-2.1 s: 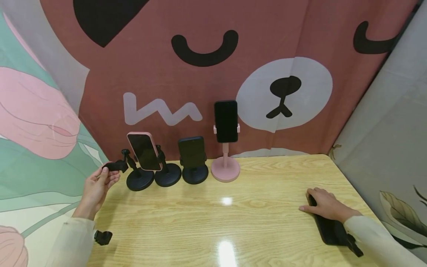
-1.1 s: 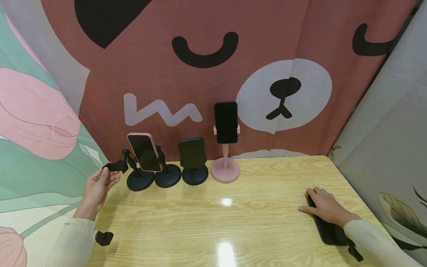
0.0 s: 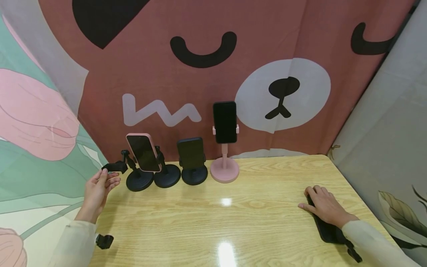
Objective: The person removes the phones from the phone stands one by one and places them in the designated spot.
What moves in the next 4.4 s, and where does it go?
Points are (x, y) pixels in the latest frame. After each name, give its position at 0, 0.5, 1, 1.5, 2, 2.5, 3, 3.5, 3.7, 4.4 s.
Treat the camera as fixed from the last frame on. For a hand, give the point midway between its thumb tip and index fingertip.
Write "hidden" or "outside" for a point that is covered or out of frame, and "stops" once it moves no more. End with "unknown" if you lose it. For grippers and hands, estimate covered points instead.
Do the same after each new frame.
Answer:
left hand: (107, 168) (108, 170) (112, 176) (113, 181) (118, 184) (128, 185) (142, 185) (157, 184) (166, 183) (183, 183)
right hand: (304, 202) (304, 200) (305, 197) (302, 193) (297, 192) (289, 194) (280, 197) (270, 199) (268, 198) (257, 197)

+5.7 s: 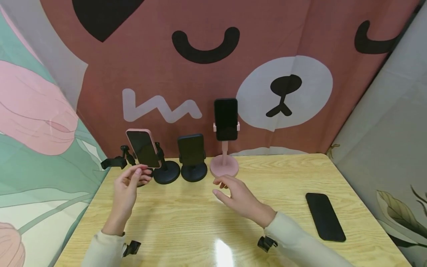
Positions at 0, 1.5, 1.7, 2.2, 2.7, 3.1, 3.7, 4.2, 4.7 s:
phone in pink case: (143, 148) (143, 148) (143, 148) (143, 148) (143, 150) (143, 153) (145, 156) (141, 159) (145, 166)
black clamp phone stand with round base: (164, 165) (164, 165) (164, 165) (160, 165) (160, 166) (160, 171) (158, 184) (156, 192) (158, 204)
left hand: (145, 167) (130, 153) (132, 151) (133, 149) (134, 151) (135, 154) (134, 158) (130, 164) (132, 173)
right hand: (214, 188) (163, 170) (162, 164) (158, 154) (159, 156) (159, 159) (160, 161) (159, 166) (164, 173)

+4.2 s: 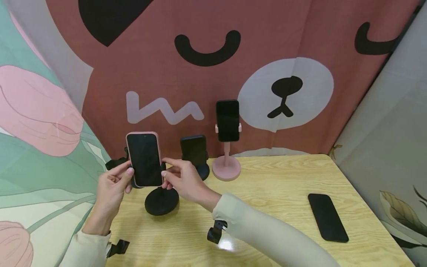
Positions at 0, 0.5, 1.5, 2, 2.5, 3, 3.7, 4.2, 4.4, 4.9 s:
phone in pink case: (145, 159) (149, 166) (175, 170) (193, 168) (207, 167) (216, 168) (224, 172) (228, 177) stops
black clamp phone stand with round base: (160, 191) (162, 203) (183, 208) (199, 205) (211, 201) (218, 200) (224, 198) stops
left hand: (135, 164) (136, 173) (163, 179) (182, 176) (196, 175) (206, 176) (214, 179) (218, 184) stops
right hand: (162, 166) (168, 173) (195, 178) (212, 177) (225, 176) (234, 176) (241, 179) (243, 183) stops

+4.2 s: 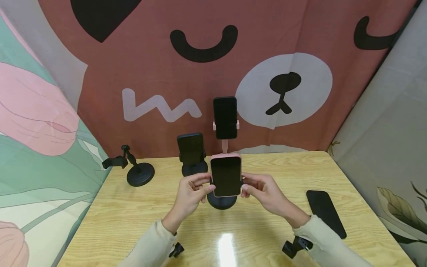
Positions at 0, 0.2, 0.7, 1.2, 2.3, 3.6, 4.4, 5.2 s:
right hand: (241, 181) (240, 181) (242, 180) (241, 169) (201, 166) (207, 164) (211, 162) (213, 160)

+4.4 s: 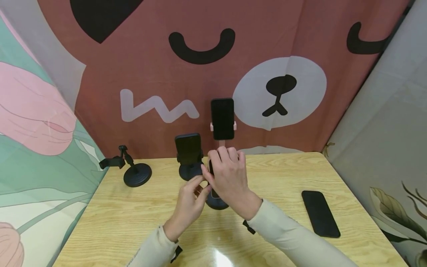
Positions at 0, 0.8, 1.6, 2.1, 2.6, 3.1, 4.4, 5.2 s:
phone in pink case: (222, 177) (222, 177) (223, 177) (223, 177) (223, 178) (222, 179) (220, 183) (225, 186)
right hand: (208, 162) (211, 160) (212, 159) (212, 160) (213, 162) (215, 162) (212, 167) (218, 171)

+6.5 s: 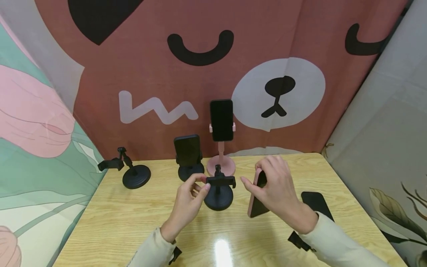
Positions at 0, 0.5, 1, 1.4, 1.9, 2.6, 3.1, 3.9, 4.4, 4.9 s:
phone in pink case: (261, 191) (267, 192) (269, 195) (269, 196) (270, 197) (275, 197) (278, 197) (280, 198) stops
black clamp phone stand with round base: (219, 188) (219, 188) (220, 188) (221, 189) (220, 189) (212, 192) (202, 194) (179, 188) (167, 184) (161, 175)
left hand: (212, 182) (212, 182) (213, 180) (216, 182) (213, 184) (200, 182) (189, 184) (161, 179) (147, 173) (144, 163)
right hand: (252, 177) (258, 180) (259, 182) (259, 184) (260, 184) (263, 184) (266, 183) (268, 183) stops

